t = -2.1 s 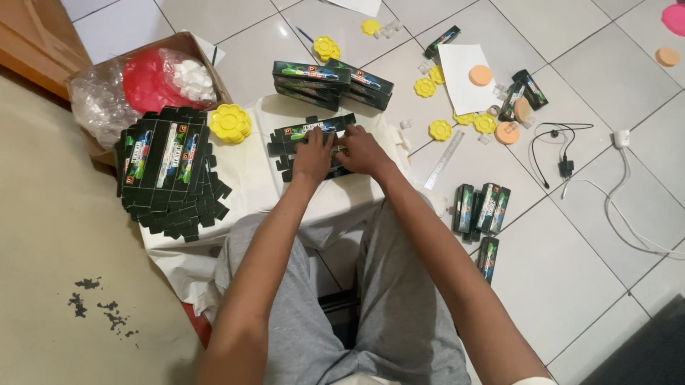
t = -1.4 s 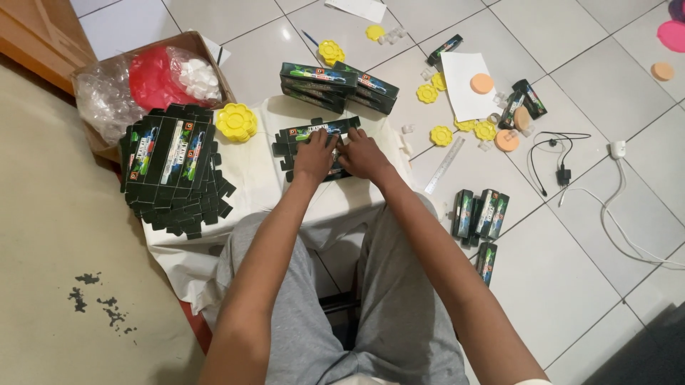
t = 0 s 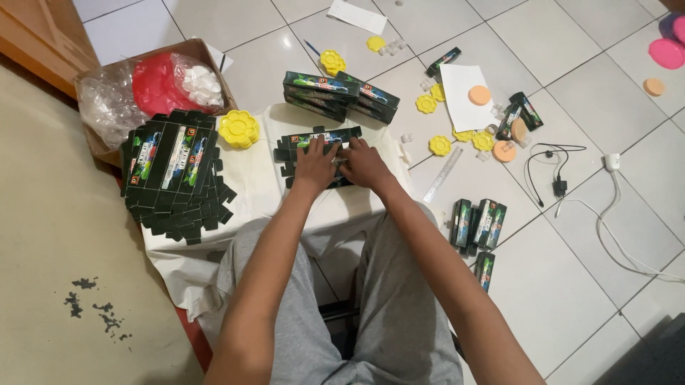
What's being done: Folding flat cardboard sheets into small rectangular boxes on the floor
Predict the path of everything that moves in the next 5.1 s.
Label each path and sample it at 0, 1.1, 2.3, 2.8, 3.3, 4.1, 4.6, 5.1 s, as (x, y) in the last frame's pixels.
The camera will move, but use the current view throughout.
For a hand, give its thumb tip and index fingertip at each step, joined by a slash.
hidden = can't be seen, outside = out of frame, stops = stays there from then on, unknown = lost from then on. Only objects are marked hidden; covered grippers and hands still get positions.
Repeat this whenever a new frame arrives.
left hand: (332, 162)/(335, 146) (333, 164)/(336, 149) (338, 171)/(336, 149) (338, 170)/(337, 149) (341, 171)/(336, 148) (348, 170)/(340, 150) (349, 169)/(341, 149) (355, 178)/(354, 157)
right hand: (341, 166)/(342, 157) (341, 168)/(342, 165) (342, 167)/(345, 165) (345, 167)/(344, 166) (347, 152)/(356, 149) (371, 146)/(376, 144) (380, 152)/(374, 147) (371, 167)/(376, 159)

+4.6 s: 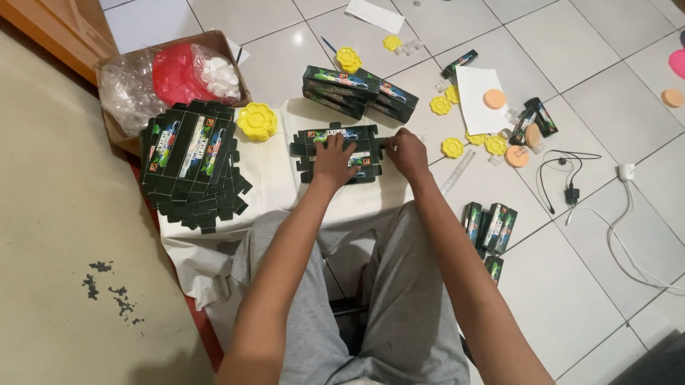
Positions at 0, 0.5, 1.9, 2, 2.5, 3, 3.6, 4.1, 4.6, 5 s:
folded dark green printed box: (340, 79) (340, 79) (340, 79) (340, 79) (340, 79) (340, 79) (340, 79) (340, 79) (340, 79) (319, 135)
left hand: (358, 166)/(350, 145) (363, 175)/(363, 153) (369, 177)/(367, 150) (367, 176)/(366, 149) (369, 176)/(368, 147) (367, 175)/(368, 148) (363, 174)/(366, 144) (358, 177)/(364, 151) (366, 179)/(360, 156) (363, 181)/(358, 159)
right hand: (390, 149)/(384, 144) (380, 164)/(385, 156) (377, 162)/(378, 159) (378, 158)/(383, 155) (377, 163)/(382, 158) (379, 162)/(383, 158) (374, 163)/(368, 157) (366, 167)/(364, 158) (360, 134)/(355, 127) (339, 144)/(338, 128)

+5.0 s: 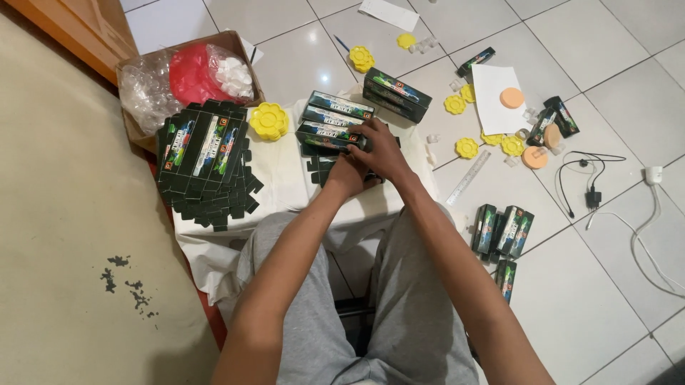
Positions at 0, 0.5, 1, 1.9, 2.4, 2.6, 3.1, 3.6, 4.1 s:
folded dark green printed box: (329, 136) (333, 117) (341, 96) (349, 92) stops
folded dark green printed box: (334, 118) (334, 118) (334, 118) (334, 118) (329, 115) (328, 115) (322, 116) (314, 104) (334, 70)
left hand: (374, 181)/(369, 159) (381, 181)/(376, 154) (382, 181)/(376, 154) (382, 182)/(376, 155) (380, 179)/(376, 158) (382, 181)/(377, 157) (381, 180)/(375, 158) (383, 182)/(377, 159) (384, 179)/(379, 150)
right hand: (350, 145)/(348, 129) (359, 129)/(362, 118) (369, 101)/(377, 103) (390, 100)/(389, 99) (351, 137)/(356, 122) (351, 135)/(357, 122) (345, 136)/(350, 120) (344, 128)/(347, 112) (372, 93)/(372, 78)

